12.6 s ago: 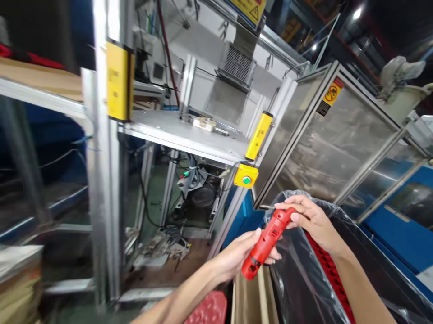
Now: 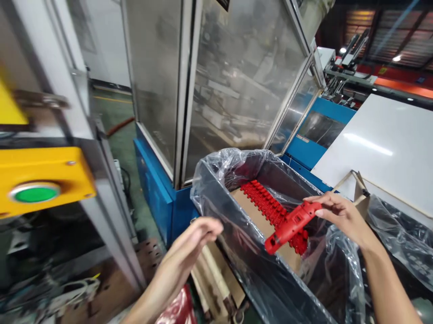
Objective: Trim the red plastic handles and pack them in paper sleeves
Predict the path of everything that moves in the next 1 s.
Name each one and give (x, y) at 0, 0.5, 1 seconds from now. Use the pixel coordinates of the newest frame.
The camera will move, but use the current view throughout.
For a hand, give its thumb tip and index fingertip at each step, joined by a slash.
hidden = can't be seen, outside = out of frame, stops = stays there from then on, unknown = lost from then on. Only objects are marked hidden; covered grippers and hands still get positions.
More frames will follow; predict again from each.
red plastic handle shell: (291, 226) (228, 275) (177, 293)
left hand: (215, 222)/(222, 221) (221, 265)/(246, 264) (155, 284)/(200, 291)
right hand: (313, 210)/(312, 208) (255, 239)/(251, 228) (217, 267)/(209, 257)

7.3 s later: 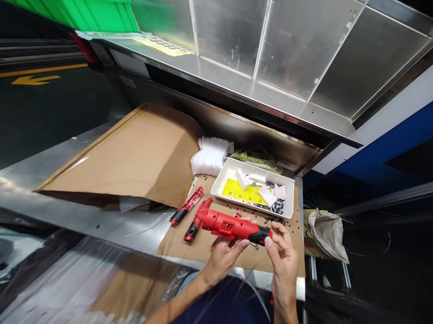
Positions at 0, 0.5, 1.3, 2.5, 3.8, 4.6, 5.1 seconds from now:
red handle with black grip: (234, 228) (236, 228) (239, 239) (242, 215) (226, 199) (254, 221) (256, 229)
small metal nippers: hidden hidden hidden hidden (255, 242) (269, 260) (265, 266)
left hand: (249, 239)/(254, 220) (251, 238)/(254, 222) (252, 246)/(254, 231) (253, 224)/(257, 218) (225, 201)/(238, 198) (246, 220)/(256, 208) (247, 224)/(261, 209)
right hand: (266, 238)/(263, 238) (264, 236)/(260, 237) (261, 232)/(257, 228) (261, 224)/(257, 217) (258, 244)/(257, 239) (265, 268)/(278, 266) (259, 273)/(270, 274)

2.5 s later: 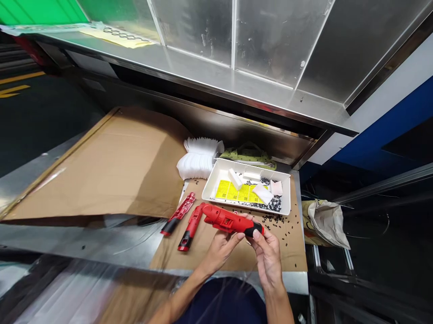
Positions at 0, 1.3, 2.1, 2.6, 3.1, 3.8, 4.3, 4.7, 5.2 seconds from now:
red handle with black grip: (233, 222) (215, 208) (244, 231) (246, 241) (249, 240) (253, 242) stops
small metal nippers: hidden (253, 243) (263, 273) (258, 281) (257, 280) (260, 282) (274, 284) (264, 283) (270, 281)
left hand: (246, 231)/(250, 223) (212, 211)/(229, 204) (234, 232)/(247, 215) (233, 240)/(252, 216) (238, 238)/(257, 222) (243, 238)/(260, 224) (241, 237)/(260, 224) (244, 240)/(260, 224) (244, 235)/(261, 225)
right hand: (254, 231)/(251, 222) (257, 245)/(256, 240) (259, 283)/(272, 282) (252, 291)/(262, 293) (252, 285)/(263, 290) (257, 286)/(266, 294) (269, 292)/(285, 300) (259, 291)/(272, 297) (263, 296)/(279, 294)

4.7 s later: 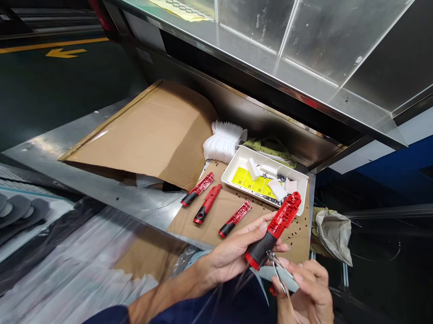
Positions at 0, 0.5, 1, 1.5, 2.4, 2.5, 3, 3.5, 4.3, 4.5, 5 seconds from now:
small metal nippers: (279, 270) (286, 270) (272, 290) (288, 266) (277, 270) (277, 269) (276, 270) (287, 271) (296, 274) (284, 270) (280, 269)
left hand: (268, 224)/(280, 215) (268, 221)/(281, 217) (266, 221)/(280, 214) (264, 223)/(272, 204) (267, 227)/(275, 209) (267, 228)/(276, 211) (268, 228)/(277, 211) (268, 227)/(278, 214) stops
right hand: (274, 276)/(288, 284) (278, 281)/(296, 284) (283, 311)/(278, 279) (286, 273)/(296, 279) (277, 275)/(286, 283) (276, 276)/(285, 283) (274, 275)/(282, 282) (285, 279)/(297, 290) (290, 282)/(303, 297) (283, 276)/(292, 286) (279, 275)/(288, 288)

